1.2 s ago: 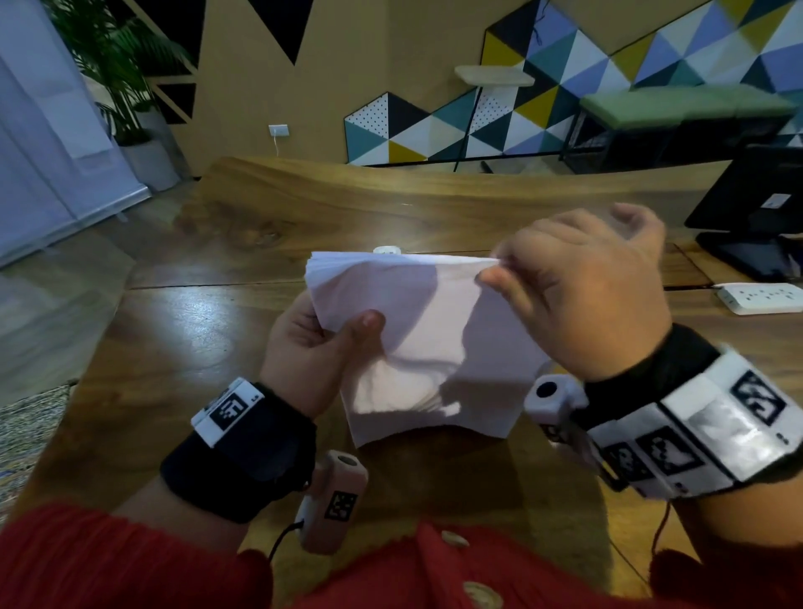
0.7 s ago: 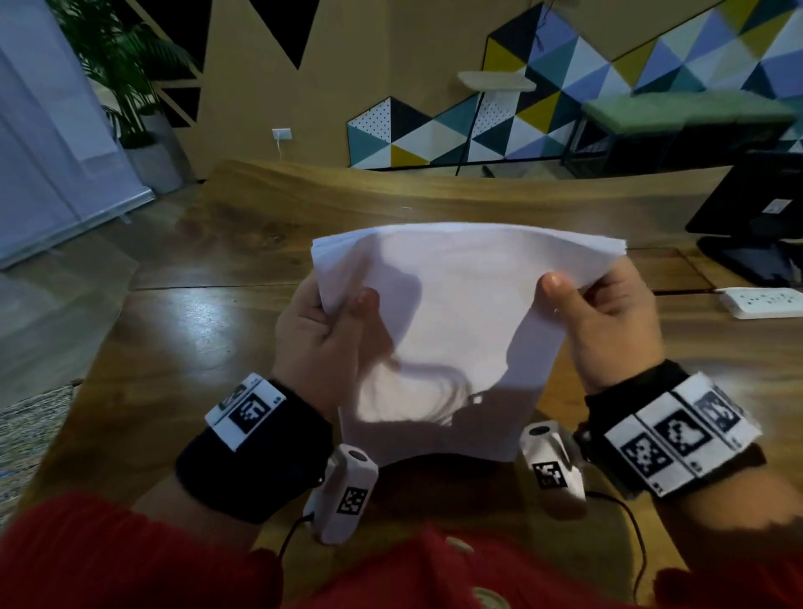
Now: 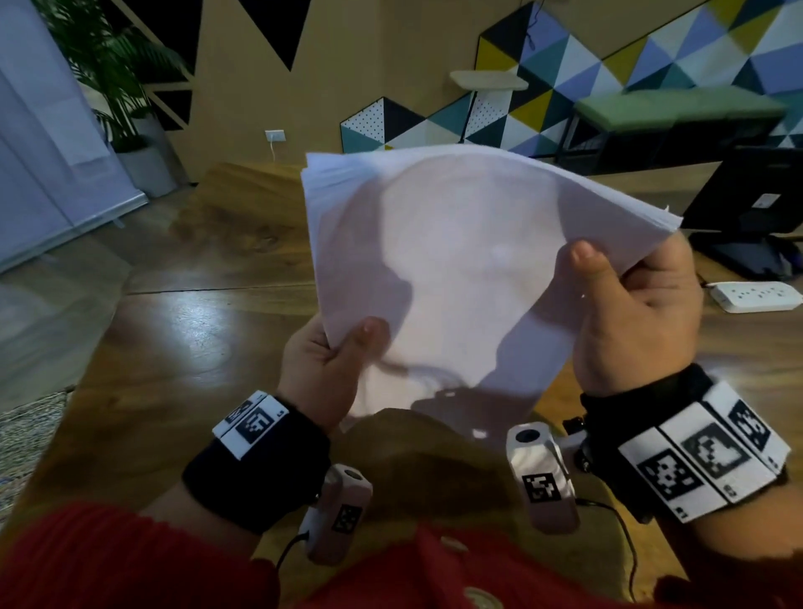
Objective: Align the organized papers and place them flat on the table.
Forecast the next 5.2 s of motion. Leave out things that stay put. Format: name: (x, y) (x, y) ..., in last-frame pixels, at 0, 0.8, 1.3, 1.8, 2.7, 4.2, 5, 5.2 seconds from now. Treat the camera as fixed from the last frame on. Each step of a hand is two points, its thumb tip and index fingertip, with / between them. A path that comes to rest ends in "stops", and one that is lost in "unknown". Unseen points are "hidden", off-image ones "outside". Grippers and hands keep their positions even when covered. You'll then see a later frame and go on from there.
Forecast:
stack of white papers: (464, 286) (433, 332) (457, 349) (486, 313) (423, 360) (426, 320) (431, 294) (431, 293)
left hand: (377, 319)/(377, 337) (358, 308)/(359, 299) (426, 308)/(434, 293) (295, 334)/(294, 331) (303, 365)/(303, 360) (334, 344)/(319, 322) (333, 275)/(327, 259) (344, 288)/(334, 272)
right hand: (573, 247)/(603, 219) (589, 254)/(615, 246) (459, 275)/(477, 282) (616, 236)/(619, 230) (530, 335)/(536, 326) (497, 317)/(500, 312) (520, 288)/(526, 265) (508, 310)/(506, 286)

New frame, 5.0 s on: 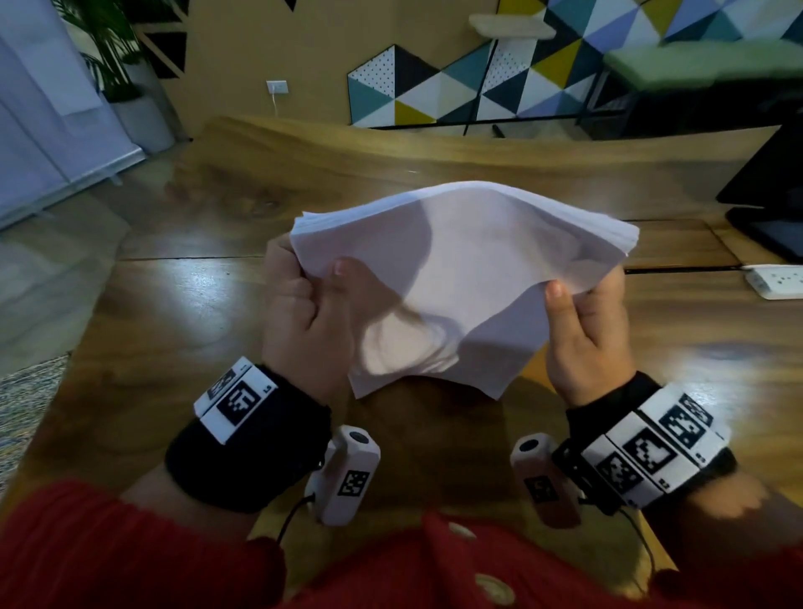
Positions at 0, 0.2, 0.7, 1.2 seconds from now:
stack of white papers: (452, 283) (449, 277) (435, 346) (429, 397)
left hand: (337, 256)/(331, 238) (350, 270)/(339, 251) (368, 320)/(361, 326) (369, 368)/(352, 372)
right hand: (556, 278)/(566, 250) (535, 298)/(534, 270) (503, 333)/(511, 339) (492, 379)/(496, 392)

